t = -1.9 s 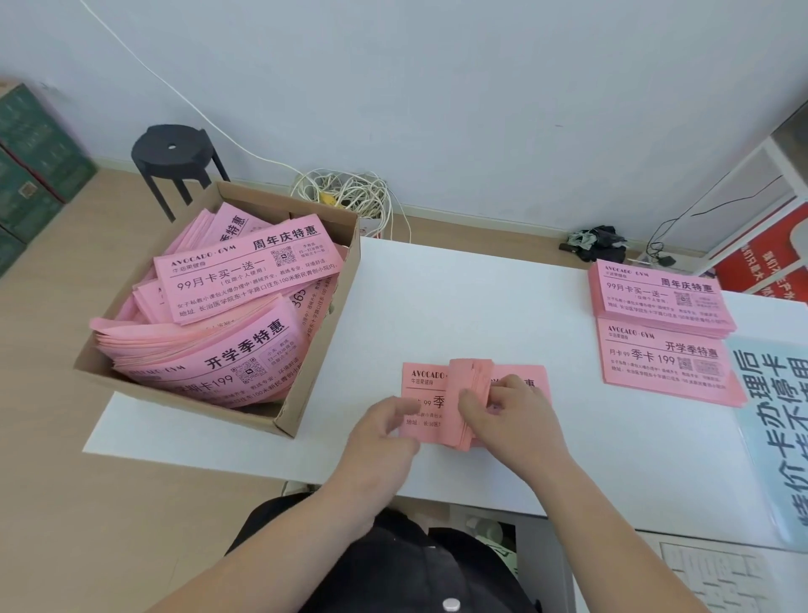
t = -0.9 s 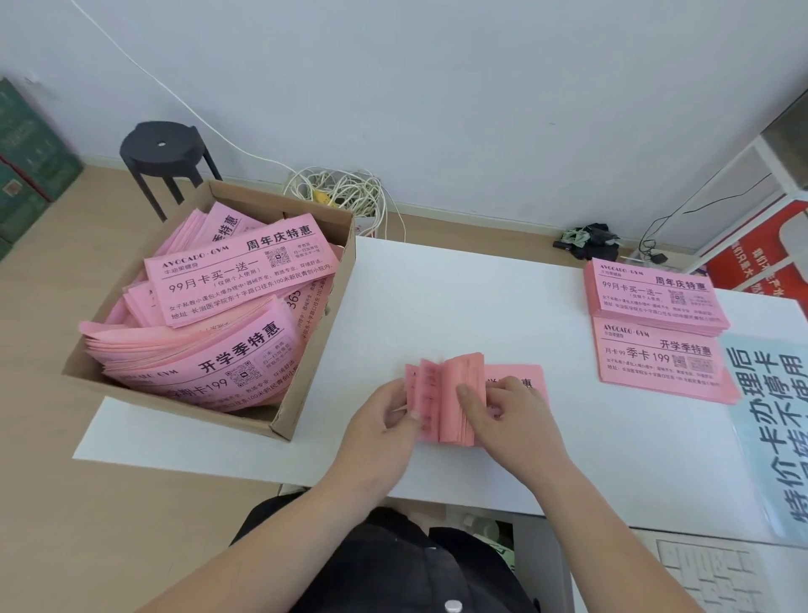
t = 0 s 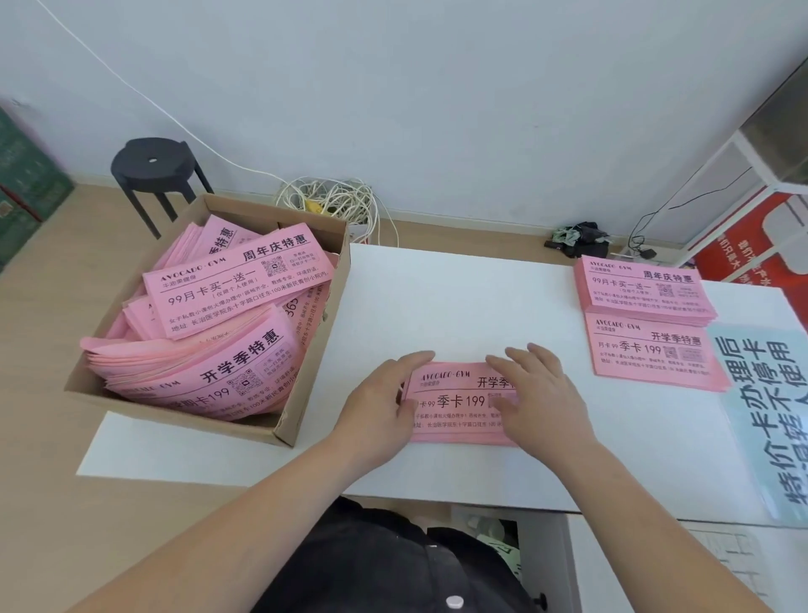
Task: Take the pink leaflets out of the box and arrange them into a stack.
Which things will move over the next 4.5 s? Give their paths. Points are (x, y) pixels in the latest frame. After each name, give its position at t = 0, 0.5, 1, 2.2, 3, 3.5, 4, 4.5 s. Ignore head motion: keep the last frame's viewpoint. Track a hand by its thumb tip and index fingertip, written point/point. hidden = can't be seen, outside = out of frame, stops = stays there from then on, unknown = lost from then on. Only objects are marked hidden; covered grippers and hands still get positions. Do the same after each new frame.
bunch of pink leaflets: (467, 402) (450, 380) (454, 390) (472, 378) (624, 359) (633, 360) stops
left hand: (408, 400)/(433, 358) (388, 389)/(407, 344) (397, 404)/(423, 366) (391, 385)/(410, 327) (576, 333)/(559, 292) (587, 325)/(587, 306) (591, 349)/(606, 332) (608, 360)/(607, 326)
right hand: (498, 397)/(491, 354) (517, 374)/(503, 364) (522, 397)/(506, 362) (540, 397)/(544, 342) (717, 351)/(714, 340) (703, 351)/(719, 349) (657, 378)/(702, 336) (659, 376)/(694, 335)

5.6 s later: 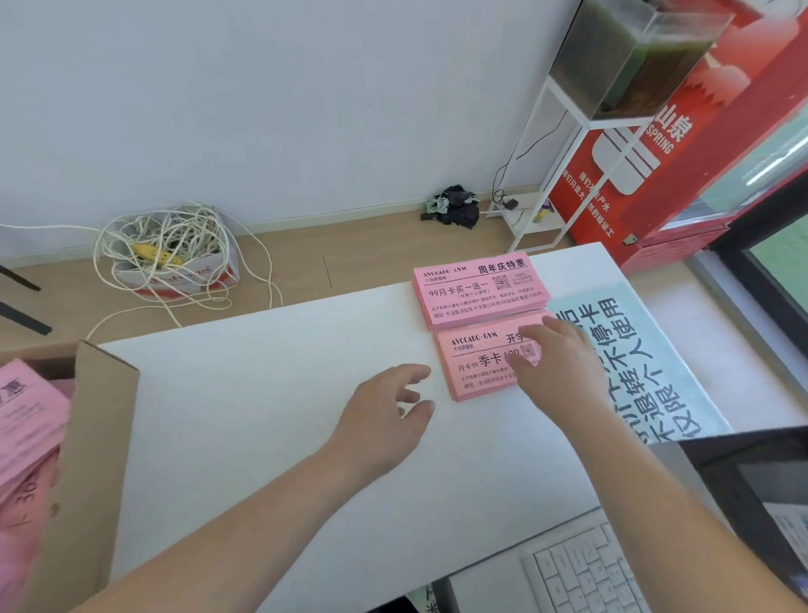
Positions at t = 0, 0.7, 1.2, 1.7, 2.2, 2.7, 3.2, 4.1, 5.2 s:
bunch of pink leaflets: (497, 355) (513, 344) stops
bunch of pink leaflets: outside outside outside outside outside (304, 526) (331, 509) (307, 550) (321, 519)
left hand: (428, 400)/(431, 368) outside outside outside outside (230, 528)/(230, 458) (234, 569)/(241, 523) outside/(305, 545) (292, 590)/(286, 527)
right hand: (511, 355)/(522, 326) outside outside outside outside (348, 477)/(344, 437) (326, 514)/(335, 484) (281, 513)/(348, 548) (294, 518)/(324, 548)

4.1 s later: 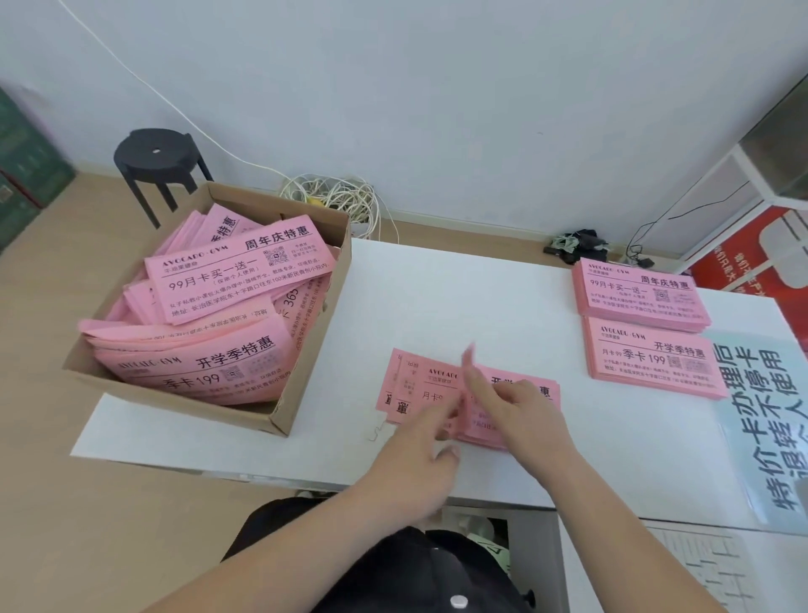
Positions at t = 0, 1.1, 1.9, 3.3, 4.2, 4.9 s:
bunch of pink leaflets: (482, 404) (487, 396) (500, 400) (490, 381) (503, 301) (506, 301)
left hand: (458, 444)/(485, 398) (450, 438)/(451, 396) (422, 379)/(433, 367) (419, 377)/(423, 367) (450, 311)/(448, 293) (436, 310)/(443, 295)
right hand: (468, 372)/(509, 421) (471, 383)/(479, 420) (564, 397)/(583, 364) (555, 404)/(562, 379) (545, 329)/(558, 306) (532, 321)/(546, 313)

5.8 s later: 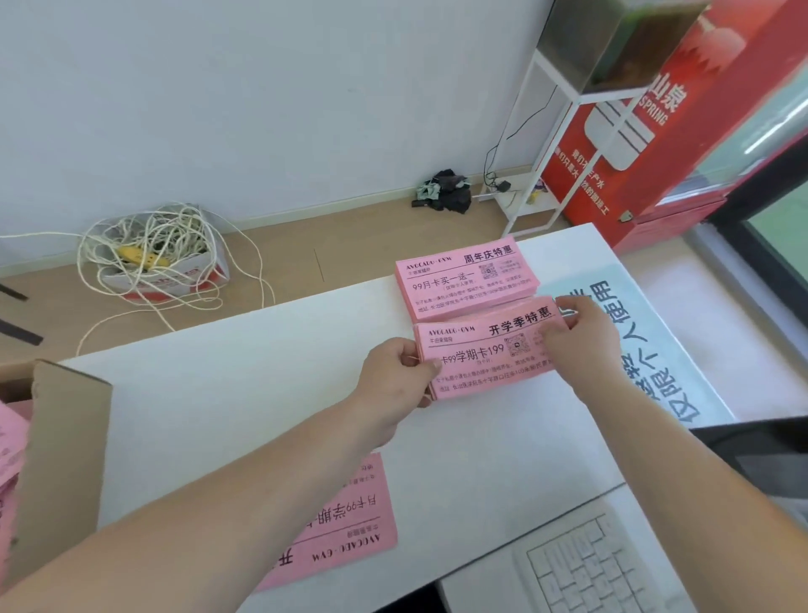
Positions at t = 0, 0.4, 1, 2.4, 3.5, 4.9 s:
thin bunch of pink leaflets: (331, 528) (331, 528) (331, 528) (304, 495) (329, 455) (344, 474)
left hand: (434, 363)/(428, 361) (432, 357)/(416, 341) (459, 382)/(441, 337) (243, 588)/(224, 479) (257, 490)/(256, 449) (230, 534)/(223, 490)
right hand: (555, 326)/(555, 300) (517, 335)/(560, 295) (510, 375)/(538, 307) (318, 528)/(354, 462) (358, 512)/(339, 421) (324, 497)/(337, 501)

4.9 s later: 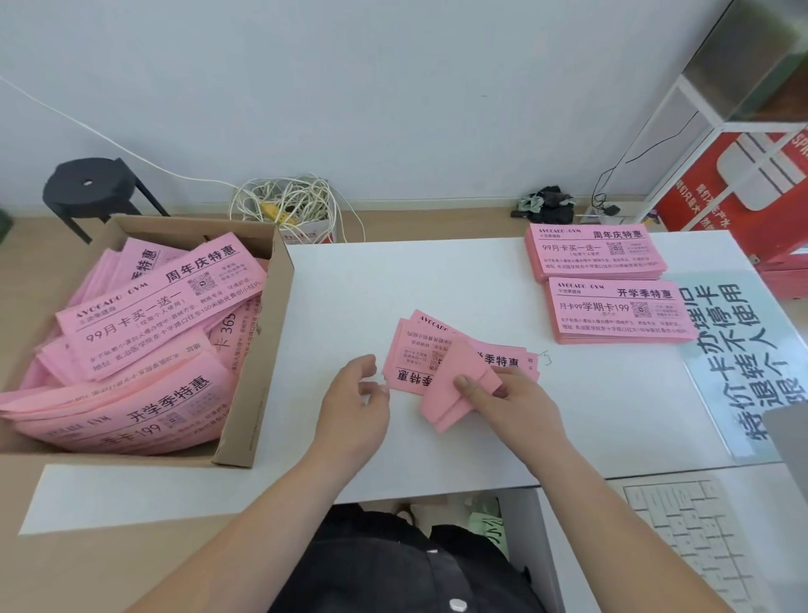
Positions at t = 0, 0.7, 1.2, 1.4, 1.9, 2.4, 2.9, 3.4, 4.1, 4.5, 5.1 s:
thin bunch of pink leaflets: (461, 379) (458, 373) (465, 369) (458, 368) (460, 362) (465, 359) (471, 356) (459, 366) (444, 355) (459, 358) (487, 319)
left hand: (377, 385)/(374, 355) (400, 382)/(399, 363) (422, 375)/(433, 375) (419, 376)/(419, 389) (413, 372)/(424, 378) (440, 380)/(435, 384) (474, 392)/(482, 374) (409, 356)/(428, 339) (400, 365)/(410, 358) (405, 368)/(414, 358) (408, 327)/(419, 311)
right hand: (459, 374)/(463, 386) (468, 370)/(480, 403) (468, 368)/(474, 380) (456, 363)/(466, 376) (464, 358)/(473, 381) (474, 370)/(475, 382) (475, 339)/(457, 377) (462, 383)/(454, 377) (524, 350)/(507, 344) (530, 362)/(516, 343) (560, 319)/(554, 319)

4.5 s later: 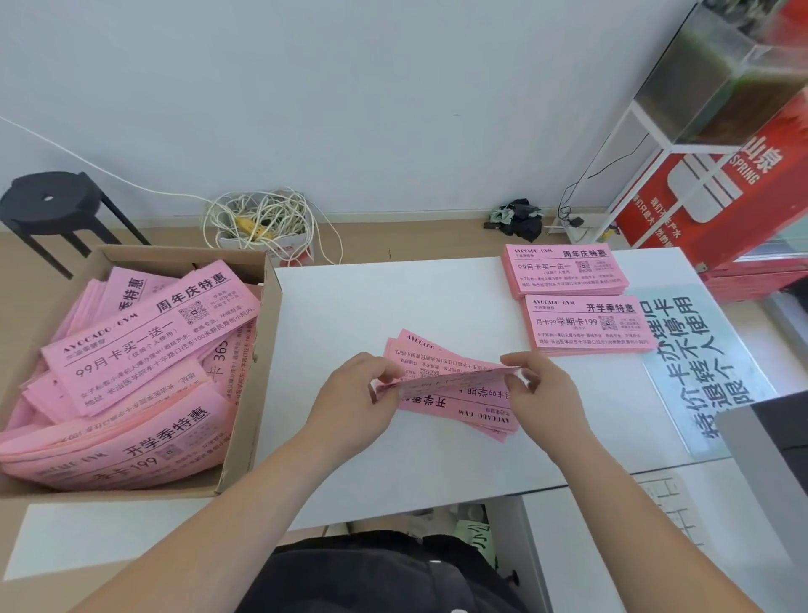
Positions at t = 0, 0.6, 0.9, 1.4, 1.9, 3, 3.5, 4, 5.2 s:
thin bunch of pink leaflets: (449, 378) (474, 341) (544, 319) (593, 309) (589, 313) (588, 320) stops
fanned bunch of pink leaflets: (452, 404) (452, 404) (452, 404) (452, 404) (452, 404) (445, 389) (437, 400) (439, 387) (449, 392)
left hand: (399, 388)/(407, 379) (400, 349)/(410, 334) (478, 319)/(485, 317) (535, 306)/(525, 297) (557, 343)/(545, 322) (419, 410)/(408, 352) (408, 456)/(419, 431) (389, 384)/(381, 350) (412, 403)/(399, 381)
right hand: (513, 377)/(499, 360) (538, 337)/(533, 337) (606, 317)/(593, 309) (651, 309)/(657, 292) (596, 353)/(624, 296) (466, 408)/(484, 361) (455, 410)/(447, 361) (430, 448)/(456, 391) (468, 404)/(480, 376)

